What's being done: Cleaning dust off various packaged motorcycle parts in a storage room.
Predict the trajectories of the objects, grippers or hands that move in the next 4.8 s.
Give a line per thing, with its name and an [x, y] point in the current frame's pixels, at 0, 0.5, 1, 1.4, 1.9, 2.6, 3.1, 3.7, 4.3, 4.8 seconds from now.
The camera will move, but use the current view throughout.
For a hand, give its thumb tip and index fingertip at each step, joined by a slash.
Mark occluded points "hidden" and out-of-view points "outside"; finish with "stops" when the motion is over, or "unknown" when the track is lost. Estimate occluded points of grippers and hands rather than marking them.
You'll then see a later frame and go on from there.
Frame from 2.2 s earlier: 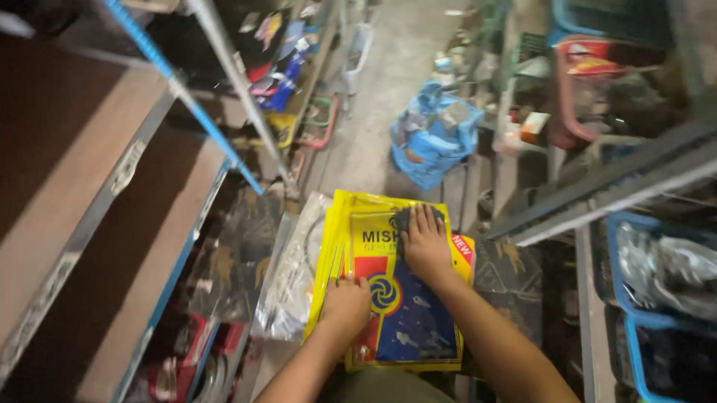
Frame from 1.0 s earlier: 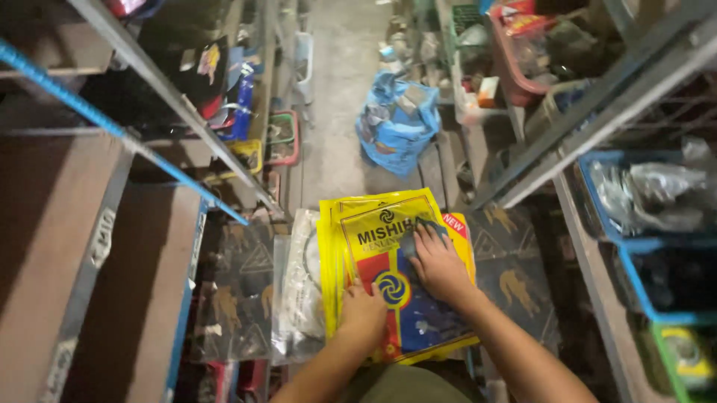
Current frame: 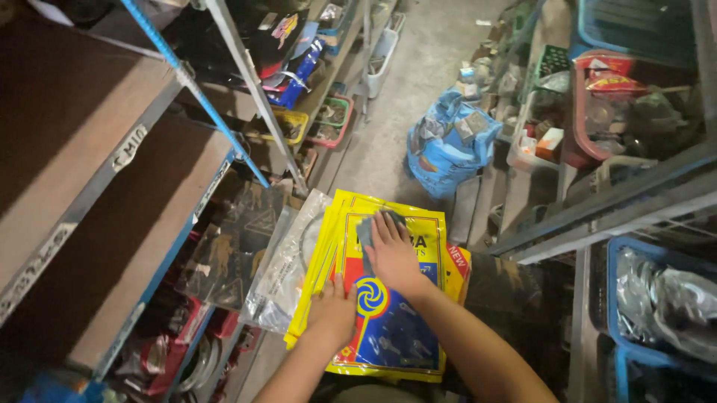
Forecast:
dark grey cleaning cloth: [376, 229] [407, 244] [359, 326] [413, 277] [389, 228] [374, 227] [402, 247] [392, 334] [422, 253] [381, 216]
left hand: [347, 318]/[349, 285] [351, 304]/[346, 298] [346, 300]/[346, 297] [351, 306]/[354, 285] [345, 312]/[357, 285] [353, 322]/[351, 296] [350, 325]/[350, 266] [353, 324]/[360, 269] [352, 319]/[360, 262] [345, 321]/[338, 273]
right hand: [368, 248]/[376, 221] [392, 254]/[414, 234] [351, 334]/[374, 313] [395, 287]/[422, 270] [376, 247]/[388, 221] [366, 247]/[368, 221] [387, 262]/[407, 241] [370, 340]/[398, 323] [405, 263]/[428, 242] [370, 229]/[379, 205]

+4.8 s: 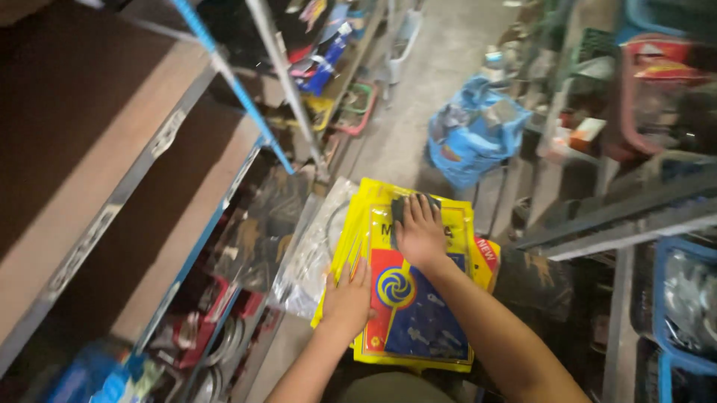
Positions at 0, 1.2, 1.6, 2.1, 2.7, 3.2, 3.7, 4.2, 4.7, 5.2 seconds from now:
dark grey cleaning cloth: [410, 210] [394, 256] [394, 331] [443, 298] [400, 204] [366, 210] [454, 240] [427, 327] [418, 269] [378, 210]
yellow Mishiba parts packet: [414, 280] [412, 281] [411, 283] [407, 276] [400, 277] [402, 276] [412, 279] [408, 276] [402, 282] [392, 277]
left hand: [372, 314]/[365, 266] [362, 277]/[376, 239] [373, 284]/[376, 253] [369, 309]/[370, 264] [354, 307]/[355, 264] [359, 307]/[357, 268] [367, 302]/[365, 264] [352, 303]/[359, 284] [362, 292]/[359, 284] [347, 292]/[348, 266]
right hand: [398, 223]/[408, 199] [376, 269]/[390, 244] [367, 341]/[395, 319] [432, 301]/[457, 282] [390, 216]/[403, 194] [358, 224]/[355, 201] [445, 246]/[468, 227] [406, 332]/[438, 326] [398, 286]/[420, 266] [364, 224]/[375, 200]

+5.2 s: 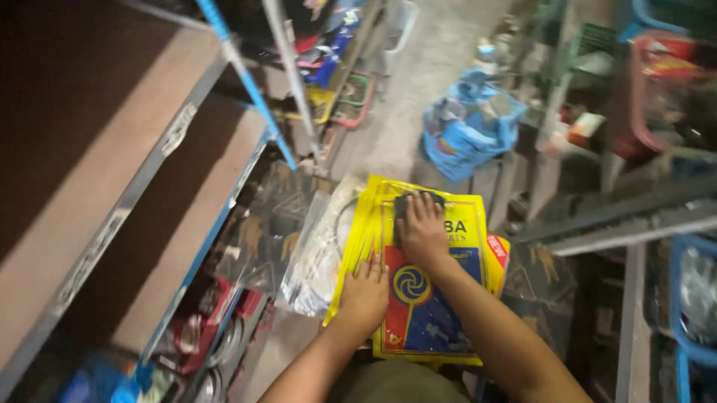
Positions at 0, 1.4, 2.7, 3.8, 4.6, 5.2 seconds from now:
dark grey cleaning cloth: [414, 207] [480, 290] [436, 213] [463, 257] [451, 274] [424, 211]
left hand: [384, 290]/[384, 264] [398, 295]/[394, 278] [387, 285]/[382, 265] [391, 290]/[388, 266] [389, 307]/[383, 264] [392, 317]/[375, 272]
right hand: [400, 222]/[411, 198] [467, 294]/[497, 284] [419, 226]/[433, 203] [449, 265]/[472, 248] [435, 287]/[454, 270] [409, 223]/[420, 200]

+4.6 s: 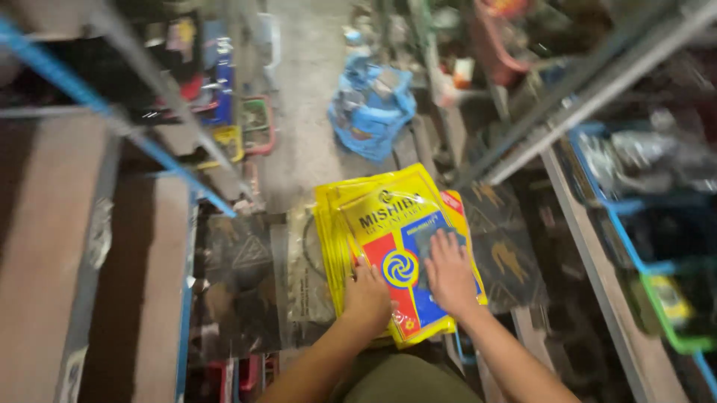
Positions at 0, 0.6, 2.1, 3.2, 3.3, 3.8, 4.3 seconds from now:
dark grey cleaning cloth: [435, 244] [385, 200] [427, 290] hidden hidden hidden hidden
yellow Mishiba parts packet: [410, 255] [418, 265] [423, 254] outside outside outside outside
left hand: [395, 301]/[371, 266] [405, 309]/[371, 277] [377, 259]/[377, 255] outside outside outside outside
right hand: [427, 262]/[435, 239] [378, 218]/[378, 193] [422, 312]/[422, 280] [313, 283]/[295, 278] [274, 324]/[254, 316] outside outside

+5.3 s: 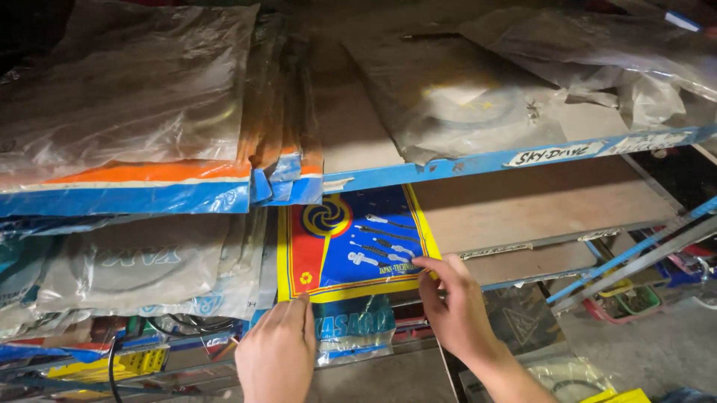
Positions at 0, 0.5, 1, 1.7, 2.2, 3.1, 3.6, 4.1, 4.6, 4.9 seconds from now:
yellow Mishiba parts packet: [353, 233] [373, 229] stops
yellow Mishiba parts packet: [616, 397] [616, 397] outside outside outside outside outside outside outside outside
left hand: [302, 310]/[301, 303] [526, 364]/[532, 334] outside outside outside outside outside outside outside outside
right hand: [420, 281]/[412, 265] [549, 374]/[559, 345] outside outside outside outside outside outside outside outside

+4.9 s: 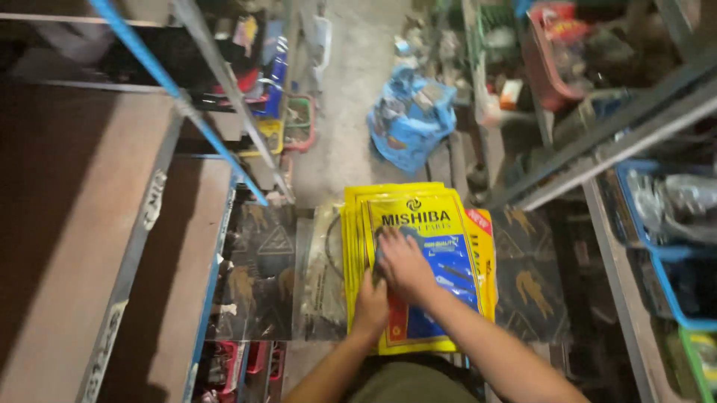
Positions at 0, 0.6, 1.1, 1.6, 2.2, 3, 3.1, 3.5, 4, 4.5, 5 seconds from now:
dark grey cleaning cloth: [397, 242] [398, 250] [449, 298] [456, 226] [415, 210] [473, 254] [474, 236] [429, 212] [423, 206] [470, 260] [464, 316]
yellow Mishiba parts packet: [417, 269] [430, 267] [444, 267] [443, 267] [420, 269] [425, 264] [424, 261] [430, 267] [430, 263] stops
left hand: [383, 284]/[378, 269] [394, 305]/[385, 282] [412, 302]/[401, 280] [414, 298]/[397, 273] [398, 282]/[395, 279] [413, 278]/[404, 264] [409, 274]/[399, 264] [406, 295]/[397, 274] [405, 286]/[396, 271] [421, 283]/[417, 277] [417, 281]/[412, 275]
right hand: [381, 261]/[382, 235] [388, 272]/[387, 243] [443, 316]/[437, 287] [447, 226]/[459, 203] [400, 217]/[405, 196] [457, 264]/[471, 238] [456, 244]/[468, 219] [411, 225]/[411, 199] [407, 214]/[408, 193] [462, 257]/[481, 235] [450, 325]/[471, 304]

